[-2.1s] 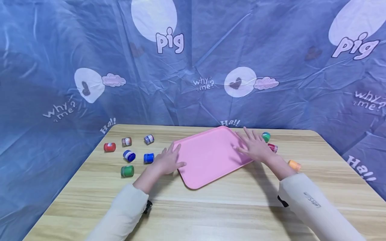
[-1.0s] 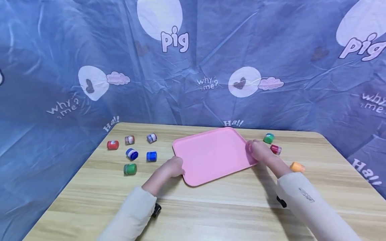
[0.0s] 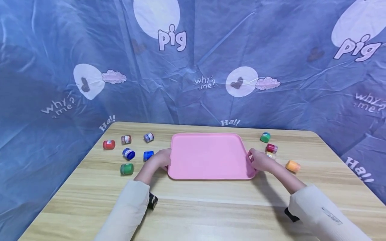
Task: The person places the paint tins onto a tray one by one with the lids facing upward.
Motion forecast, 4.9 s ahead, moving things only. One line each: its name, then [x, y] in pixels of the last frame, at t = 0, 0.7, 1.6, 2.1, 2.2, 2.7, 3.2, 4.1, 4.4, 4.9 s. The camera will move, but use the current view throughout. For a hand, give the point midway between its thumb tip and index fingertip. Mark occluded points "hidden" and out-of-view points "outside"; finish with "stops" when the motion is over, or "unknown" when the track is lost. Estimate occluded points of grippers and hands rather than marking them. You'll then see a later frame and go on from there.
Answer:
mustard yellow paint tin: [271, 156] [271, 156] [268, 156] [265, 156] [263, 156] [261, 155] [260, 155] [255, 147] [247, 143] [238, 138]
right hand: [257, 162] [255, 167] [278, 160] [274, 156] [273, 156] [266, 155] [265, 158] [260, 149] [253, 145] [242, 139]

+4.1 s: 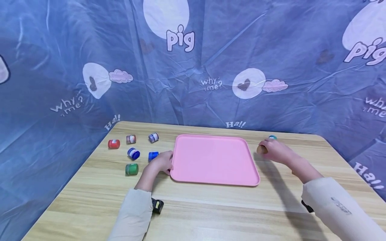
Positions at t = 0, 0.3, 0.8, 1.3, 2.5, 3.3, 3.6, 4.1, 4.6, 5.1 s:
mustard yellow paint tin: [262, 150] [254, 145] [244, 141] [242, 139] [238, 142] stops
right hand: [267, 152] [260, 147] [248, 142] [245, 140] [241, 141] [280, 144] [284, 150] [282, 153] [286, 153] [285, 156]

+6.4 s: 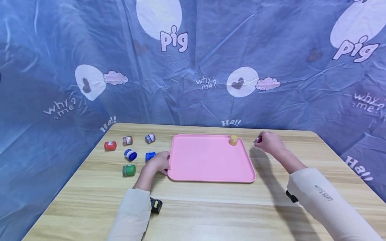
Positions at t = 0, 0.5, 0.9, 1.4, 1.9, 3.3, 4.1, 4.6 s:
dark red paint tin: [258, 140] [247, 139] [241, 140] [238, 144] [236, 146] stops
right hand: [265, 143] [251, 142] [244, 142] [242, 145] [240, 146] [295, 159] [298, 164] [300, 160]

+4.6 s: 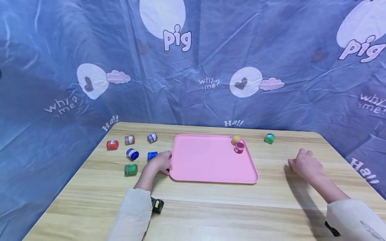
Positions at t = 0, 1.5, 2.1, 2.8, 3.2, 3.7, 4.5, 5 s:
orange paint tin: hidden [282, 155] [268, 150] [252, 149] [247, 154] [244, 158] stops
right hand: [304, 162] [293, 158] [278, 153] [256, 151] [250, 155] [247, 159] [253, 152] [273, 133]

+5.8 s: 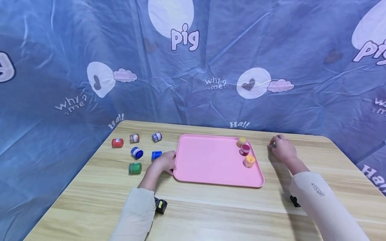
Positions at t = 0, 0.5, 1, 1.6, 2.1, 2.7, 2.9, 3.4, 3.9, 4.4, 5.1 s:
bright green paint tin: [274, 143] [273, 144] [274, 146] [271, 149] [270, 152] [268, 156] [266, 157] [261, 162] [257, 170] [256, 175] [255, 176]
right hand: [278, 145] [281, 148] [280, 150] [278, 151] [276, 153] [272, 157] [271, 160] [265, 165] [260, 174] [260, 177] [258, 175]

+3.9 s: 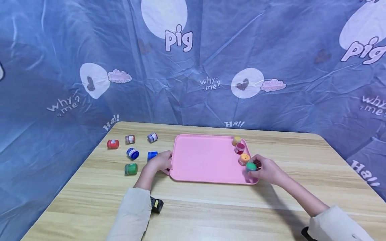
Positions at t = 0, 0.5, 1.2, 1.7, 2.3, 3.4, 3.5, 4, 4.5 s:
left hand: [175, 164] [176, 163] [176, 163] [176, 162] [174, 161] [155, 148] [154, 147] [156, 149] [159, 155]
right hand: [254, 171] [254, 175] [252, 172] [259, 159] [257, 162] stops

